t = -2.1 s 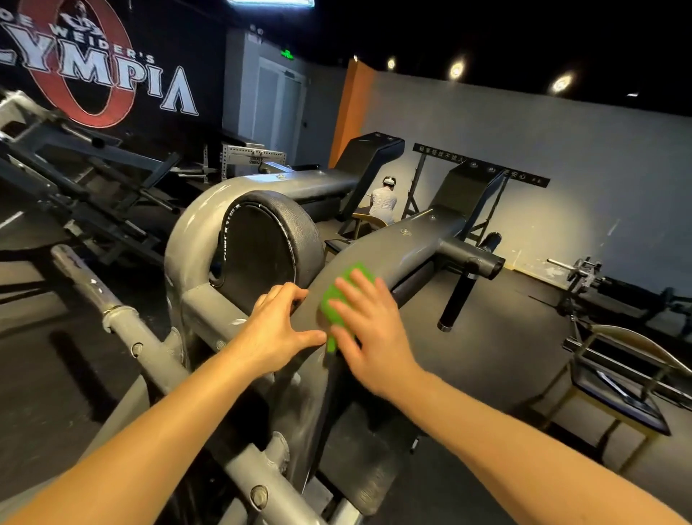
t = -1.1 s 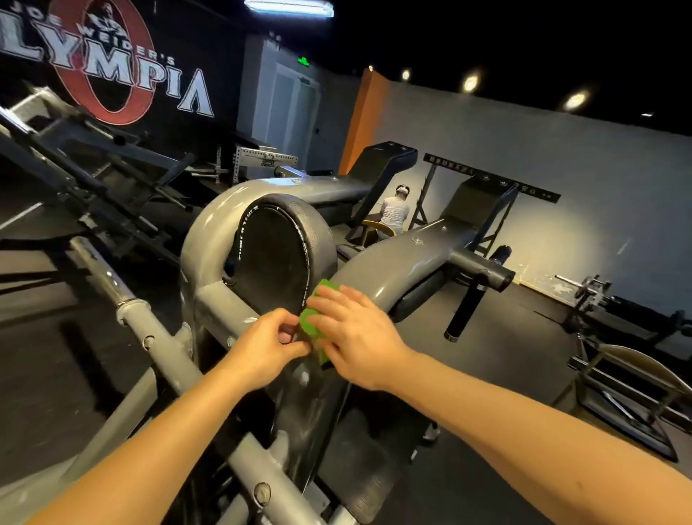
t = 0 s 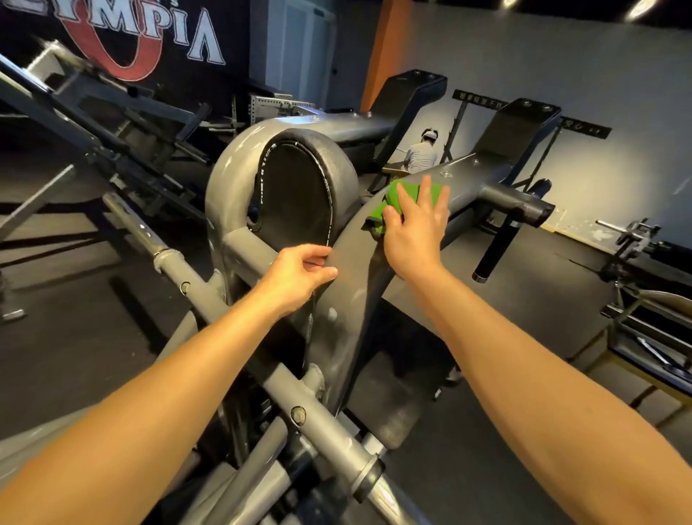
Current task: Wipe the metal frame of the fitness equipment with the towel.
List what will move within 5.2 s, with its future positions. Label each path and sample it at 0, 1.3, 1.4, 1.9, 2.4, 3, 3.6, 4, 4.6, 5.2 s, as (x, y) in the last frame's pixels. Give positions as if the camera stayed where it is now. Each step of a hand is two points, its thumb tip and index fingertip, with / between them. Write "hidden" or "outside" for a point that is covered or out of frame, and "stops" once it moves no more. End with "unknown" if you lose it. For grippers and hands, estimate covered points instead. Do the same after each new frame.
green cleaning cloth: (402, 203) (358, 267) (340, 312) (317, 354) (305, 286) (328, 300) (336, 286) (324, 321) (319, 349) (326, 347)
left hand: (337, 269)/(331, 247) (326, 279)/(323, 270) (315, 293)/(316, 286) (303, 349)/(306, 343) (295, 283)/(295, 276) (336, 311)/(328, 308) (344, 297)/(342, 290) (328, 323)/(326, 319) (325, 357)/(320, 354) (337, 360)/(326, 355)
right hand: (392, 205)/(397, 183) (356, 290)/(353, 259) (335, 345)/(327, 311) (320, 356)/(308, 339) (391, 309)/(405, 278) (368, 292)/(402, 263) (368, 300)/(395, 271) (366, 299)/(395, 273) (361, 332)/(376, 301) (361, 334)/(373, 307)

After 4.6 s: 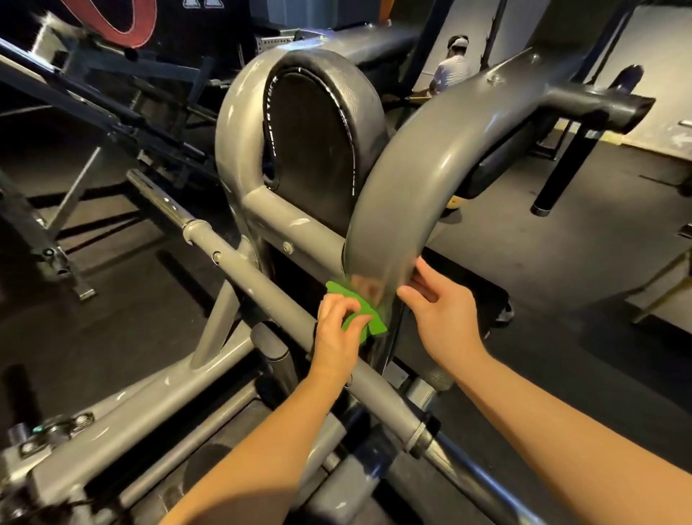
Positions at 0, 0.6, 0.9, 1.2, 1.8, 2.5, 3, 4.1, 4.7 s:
green cleaning cloth: (358, 310) (364, 308) (360, 335) (347, 263) (364, 332) (429, 322) (413, 274) (394, 325) (379, 371)
left hand: (365, 318)/(359, 316) (379, 320)/(366, 316) (372, 346)/(355, 342) (354, 263)/(337, 264) (365, 337)/(352, 336) (378, 276)/(360, 254) (384, 266)/(355, 233) (370, 313)/(355, 301) (376, 339)/(360, 326)
right hand: (403, 290)/(417, 253) (402, 292)/(414, 259) (401, 297)/(413, 266) (395, 291)/(414, 262) (400, 300)/(424, 271) (441, 324)/(444, 310) (410, 272)/(428, 247) (381, 334)/(404, 318) (369, 379)/(392, 364)

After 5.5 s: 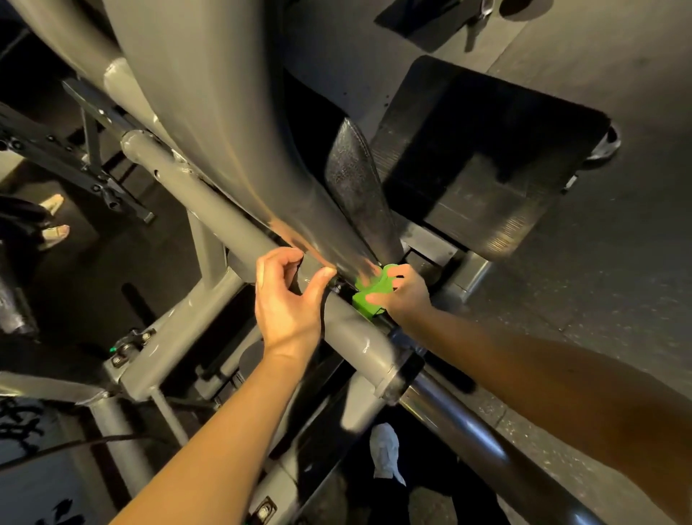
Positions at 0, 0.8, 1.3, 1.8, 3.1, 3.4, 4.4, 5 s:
green cleaning cloth: (374, 291) (358, 282) (276, 280) (280, 357) (174, 125) (155, 101) (116, 81) (165, 121)
left hand: (331, 268)/(302, 255) (313, 261)/(302, 256) (203, 251)/(220, 255) (271, 345)/(287, 326) (191, 140)/(202, 122) (172, 102)/(190, 95) (132, 79)/(155, 87) (177, 133)/(189, 105)
right hand: (361, 304)/(381, 283) (347, 286)/(369, 260) (284, 271)/(270, 260) (290, 358)/(269, 331) (250, 202)/(290, 127) (248, 203)/(287, 126) (251, 205)/(290, 131) (253, 207)/(300, 127)

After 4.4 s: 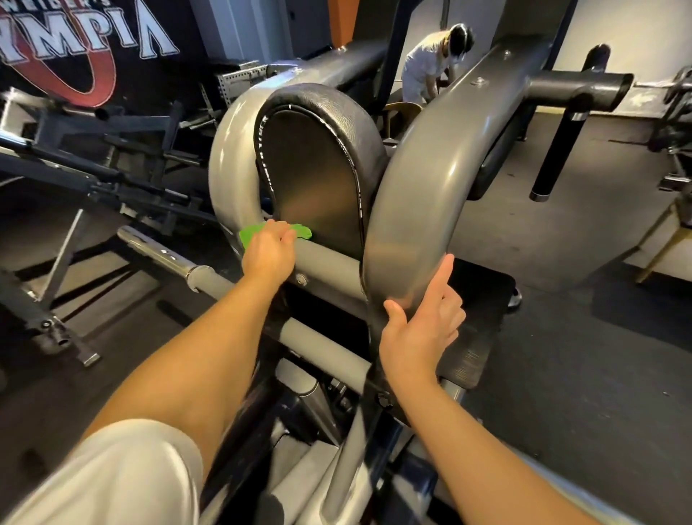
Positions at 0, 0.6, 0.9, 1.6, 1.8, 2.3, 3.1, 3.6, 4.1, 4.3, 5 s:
green cleaning cloth: (272, 233) (318, 255) (271, 234) (268, 232) (296, 237) (273, 222) (259, 225) (276, 247) (291, 280) (256, 249) (297, 282)
left hand: (288, 233)/(291, 237) (329, 262)/(333, 249) (283, 240)/(296, 232) (279, 231)/(289, 223) (295, 247)/(295, 245) (271, 230)/(258, 223) (263, 236)/(254, 232) (285, 258)/(278, 253) (290, 278)/(295, 281) (254, 249)/(249, 247) (298, 281)/(298, 283)

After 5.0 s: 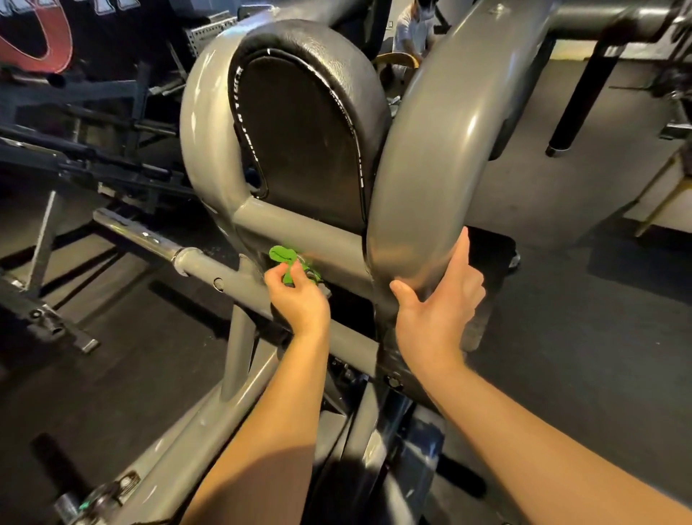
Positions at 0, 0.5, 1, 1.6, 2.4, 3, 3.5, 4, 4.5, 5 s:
green cleaning cloth: (294, 264) (315, 271) (414, 347) (525, 441) (529, 445) (649, 499) (669, 511) (661, 514) (559, 459) outside
left hand: (295, 263)/(296, 265) (317, 274)/(317, 276) (397, 330)/(408, 333) (504, 389)/(505, 401) (503, 433)/(510, 406) (544, 433)/(544, 430) (538, 431)/(542, 435) (539, 432)/(539, 432) (534, 431)/(534, 429) (630, 468)/(622, 462)
right hand: (396, 285)/(467, 231) (397, 284)/(468, 231) (444, 310)/(482, 260) (536, 435)/(534, 427) (527, 454)/(523, 407) outside/(643, 484) outside/(678, 511) outside (578, 512)/(572, 478) outside

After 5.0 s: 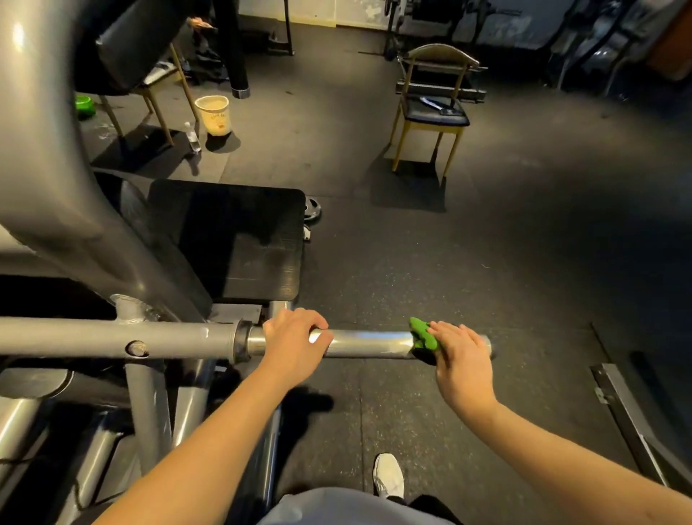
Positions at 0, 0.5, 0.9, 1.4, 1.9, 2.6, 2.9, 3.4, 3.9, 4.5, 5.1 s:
green cleaning cloth: (425, 336) (445, 350) (361, 346) (395, 341) (456, 343) (470, 342) (461, 347) (346, 349) (301, 348) (275, 351) (218, 332)
left hand: (329, 325)/(327, 324) (330, 327)/(324, 328) (328, 325)/(323, 327) (327, 326)/(324, 329) (328, 326)/(323, 329) (326, 329)/(322, 334) (328, 334)/(325, 329) (251, 334)/(241, 324) (232, 339)/(234, 325) (230, 341)/(231, 336) (177, 345)/(162, 337)
right hand: (438, 357)/(429, 331) (451, 378)/(448, 362) (361, 367)/(357, 352) (392, 361)/(398, 339) (461, 343)/(456, 336) (476, 340)/(469, 333) (444, 370)/(457, 338) (349, 374)/(347, 332) (299, 358)/(289, 314) (272, 352)/(270, 309) (220, 330)/(219, 332)

